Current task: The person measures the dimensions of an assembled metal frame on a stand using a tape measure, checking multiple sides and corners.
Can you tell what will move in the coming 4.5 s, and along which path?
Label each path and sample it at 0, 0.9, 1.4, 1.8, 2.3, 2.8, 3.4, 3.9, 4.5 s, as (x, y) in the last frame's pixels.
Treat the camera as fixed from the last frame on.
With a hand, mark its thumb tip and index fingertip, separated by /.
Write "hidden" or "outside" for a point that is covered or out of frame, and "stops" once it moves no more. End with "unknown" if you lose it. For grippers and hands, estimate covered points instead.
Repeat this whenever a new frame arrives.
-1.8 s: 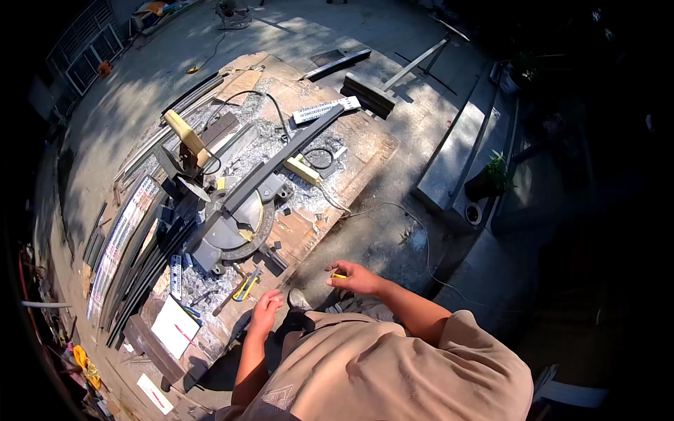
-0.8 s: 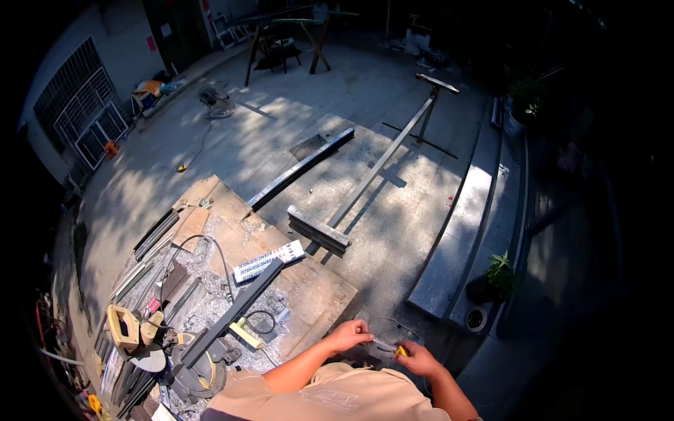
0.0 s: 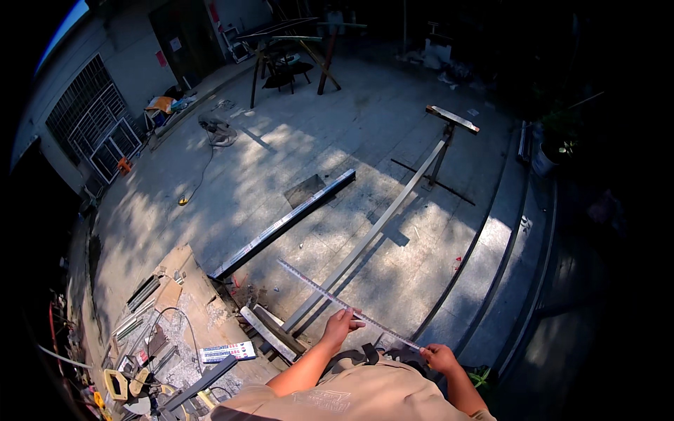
yellow tape measure: (428, 356) (501, 261) (528, 180) (517, 141) (507, 121) (499, 108) (481, 92) (452, 76) (417, 54)
left hand: (349, 310)/(359, 313) (455, 154)/(457, 160) (466, 154)/(465, 158) (470, 136)/(468, 139) (472, 99)/(470, 101) (456, 122)/(458, 126) (421, 81)/(421, 85) (415, 81)/(418, 83) (389, 65)/(391, 68)
right hand: (421, 351)/(425, 358) (499, 250)/(496, 259) (525, 170)/(523, 176) (513, 135)/(513, 140) (524, 148)/(525, 153) (494, 104)/(495, 108) (479, 92)/(482, 94) (448, 74)/(450, 76) (413, 53)/(414, 55)

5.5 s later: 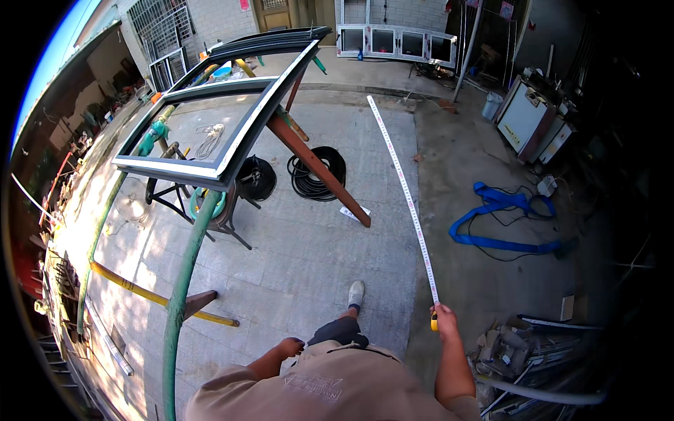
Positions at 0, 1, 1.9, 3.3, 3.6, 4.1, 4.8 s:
yellow tape measure: (434, 322) (460, 159) (376, 64) (351, 45) stops
left hand: (305, 346)/(305, 347) (372, 141)/(372, 144) (310, 46)/(315, 50) (258, 57)/(262, 56) (258, 57)/(261, 57) stops
right hand: (435, 306)/(430, 313) (454, 147)/(453, 154) (375, 71)/(377, 76) (356, 51)/(358, 51) stops

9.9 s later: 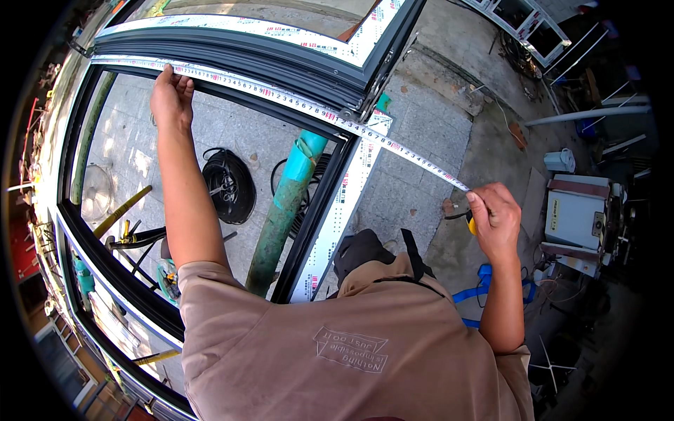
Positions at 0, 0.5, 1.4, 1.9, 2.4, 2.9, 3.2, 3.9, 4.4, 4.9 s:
yellow tape measure: (473, 224) (473, 222) (487, 225) (568, 158) (549, 109) (523, 54) (515, 39) stops
left hand: (167, 67)/(174, 68) (165, 67)/(173, 68) (118, 105)/(125, 105) unknown
right hand: (471, 195)/(475, 196) (471, 194)/(474, 194) (470, 206)/(471, 205) (515, 159)/(512, 162) (523, 101)/(521, 108) (503, 51)/(505, 59) (495, 35)/(497, 43) (494, 33)/(496, 40) (494, 31)/(497, 39) (493, 36)/(498, 45)

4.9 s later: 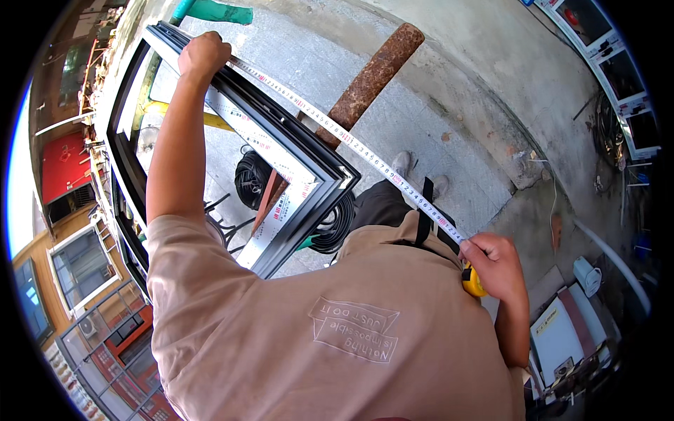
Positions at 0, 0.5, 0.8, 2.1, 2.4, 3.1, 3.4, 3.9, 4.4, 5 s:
yellow tape measure: (472, 280) (460, 282) (456, 283) (462, 291) (450, 281) (445, 282) stops
right hand: (465, 246)/(467, 255) (452, 253)/(454, 264) (450, 255)/(451, 266) unknown

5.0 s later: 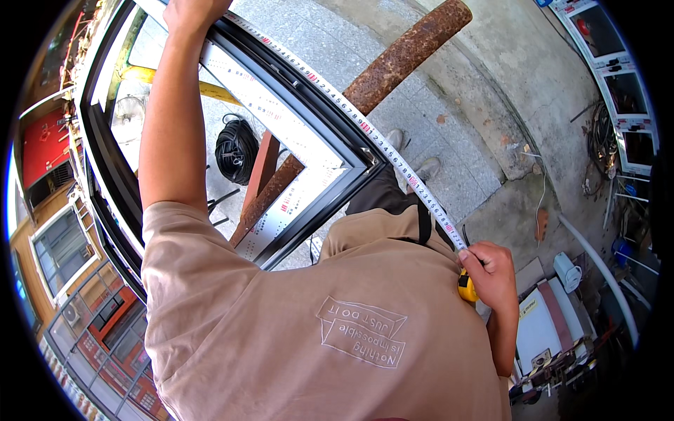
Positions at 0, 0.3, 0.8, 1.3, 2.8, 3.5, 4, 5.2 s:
yellow tape measure: (467, 286) (467, 287) (475, 270) (486, 209) (266, 263) (259, 262) (258, 268) (258, 271)
hinged metal window sash: (216, 135) (216, 135) (216, 135) (216, 135) (188, 143) (195, 143) (196, 144) (183, 129)
left hand: outside outside outside (203, 83)/(191, 58) (210, 308)/(205, 305) (219, 308)/(208, 306) (236, 315)/(215, 302) (232, 316)/(215, 299)
right hand: (464, 255)/(466, 261) (465, 254)/(466, 259) (477, 223)/(473, 235) (481, 169)/(473, 187) (204, 234)/(229, 245) (198, 226)/(226, 244) (196, 236)/(226, 247) (194, 234)/(227, 250)

